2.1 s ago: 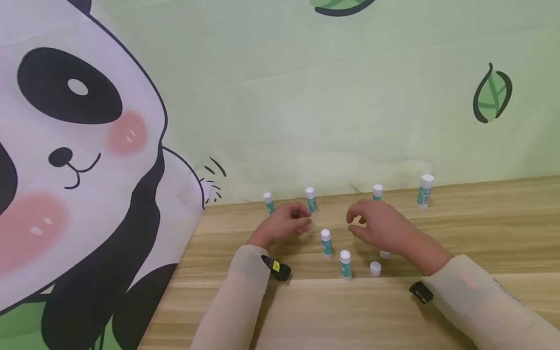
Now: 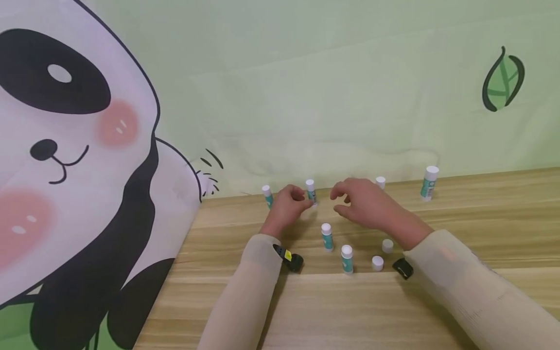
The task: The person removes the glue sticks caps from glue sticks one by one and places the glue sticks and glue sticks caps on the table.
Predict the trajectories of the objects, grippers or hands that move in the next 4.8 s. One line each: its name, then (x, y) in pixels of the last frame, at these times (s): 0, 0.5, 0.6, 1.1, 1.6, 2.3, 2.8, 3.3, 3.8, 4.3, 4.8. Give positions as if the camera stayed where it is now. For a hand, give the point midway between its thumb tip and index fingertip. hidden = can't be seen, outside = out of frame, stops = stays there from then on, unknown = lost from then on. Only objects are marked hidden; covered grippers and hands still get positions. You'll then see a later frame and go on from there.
teal and white glue stick: (312, 194) (311, 195) (312, 194) (313, 195) (315, 196) (321, 192) (327, 192) (331, 192) (333, 194) (338, 199) (345, 205)
white glue stick cap: (310, 183) (310, 182) (310, 183) (311, 183) (313, 183) (319, 179) (326, 179) (329, 179) (331, 181) (336, 184) (343, 191)
left hand: (303, 196) (305, 195) (305, 194) (307, 193) (308, 193) (315, 191) (321, 190) (325, 188) (328, 189) (333, 193) (340, 199)
right hand: (326, 203) (320, 199) (319, 198) (317, 194) (318, 191) (317, 182) (315, 181) (318, 177) (320, 179) (325, 185) (333, 190)

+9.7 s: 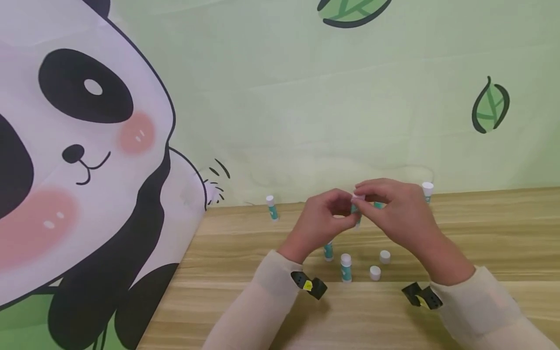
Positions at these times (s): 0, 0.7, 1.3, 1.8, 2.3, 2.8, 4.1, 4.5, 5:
teal and white glue stick: (356, 212) (356, 213) (355, 223) (356, 224) (351, 220) (343, 215) (332, 212) (332, 215) (330, 218)
white glue stick cap: (358, 197) (358, 199) (355, 202) (357, 200) (359, 196) (359, 199) (358, 213) (358, 219) (359, 225)
left hand: (351, 207) (351, 209) (350, 215) (350, 216) (344, 213) (338, 210) (327, 208) (327, 211) (325, 213)
right hand: (346, 196) (347, 199) (345, 204) (347, 201) (349, 198) (349, 198) (349, 216) (350, 221) (350, 226)

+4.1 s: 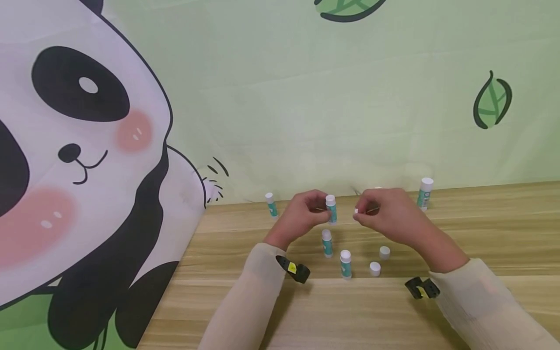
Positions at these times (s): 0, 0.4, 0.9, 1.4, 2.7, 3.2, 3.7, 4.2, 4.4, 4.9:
teal and white glue stick: (332, 210) (331, 212) (330, 216) (329, 220) (327, 225) stops
white glue stick cap: (357, 211) (357, 216) (358, 222) (359, 228) hidden hidden hidden hidden hidden hidden
left hand: (326, 206) (326, 208) (325, 211) (324, 215) (321, 221) stops
right hand: (348, 214) (349, 219) (349, 224) (350, 228) (351, 234) (350, 236) (350, 238) stops

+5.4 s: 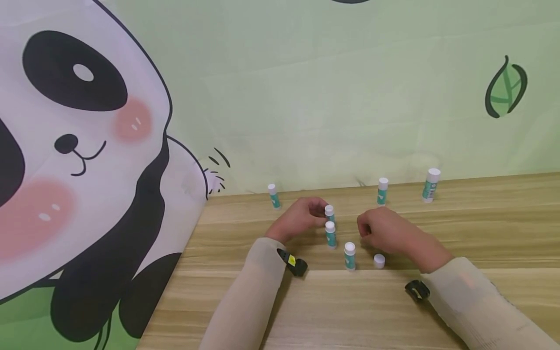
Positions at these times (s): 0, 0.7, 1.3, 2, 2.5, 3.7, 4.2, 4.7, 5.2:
teal and white glue stick: (274, 196) (274, 196) (274, 196) (274, 196) (274, 196) (275, 196) (277, 197) (283, 193) (289, 191)
left hand: (324, 214) (322, 211) (297, 203) (273, 202) (267, 201) (272, 195) (274, 195) (281, 192) (287, 190)
right hand: (353, 234) (345, 223) (324, 201) (299, 190) (291, 189) (282, 181) (282, 183) (281, 183) (284, 180)

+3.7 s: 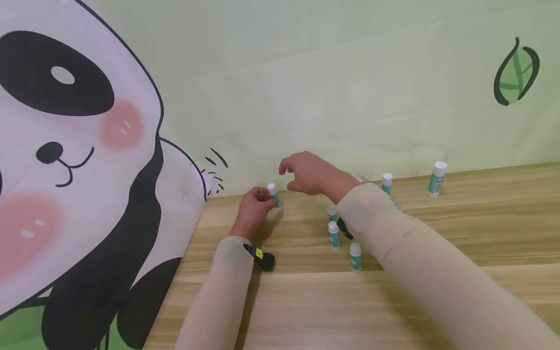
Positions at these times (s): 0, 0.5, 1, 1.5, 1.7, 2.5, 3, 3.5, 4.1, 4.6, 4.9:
teal and white glue stick: (275, 196) (276, 197) (283, 193) (289, 190) (290, 191) (309, 185) (324, 187) (340, 200) (354, 220) (359, 237) (359, 257)
left hand: (272, 194) (274, 195) (281, 191) (287, 188) (289, 188) (306, 183) (318, 182) (334, 193) (348, 210) (351, 225) (350, 241)
right hand: (282, 180) (282, 182) (281, 183) (284, 179) (284, 179) (296, 174) (308, 174) (323, 185) (336, 201) (343, 218) (347, 233)

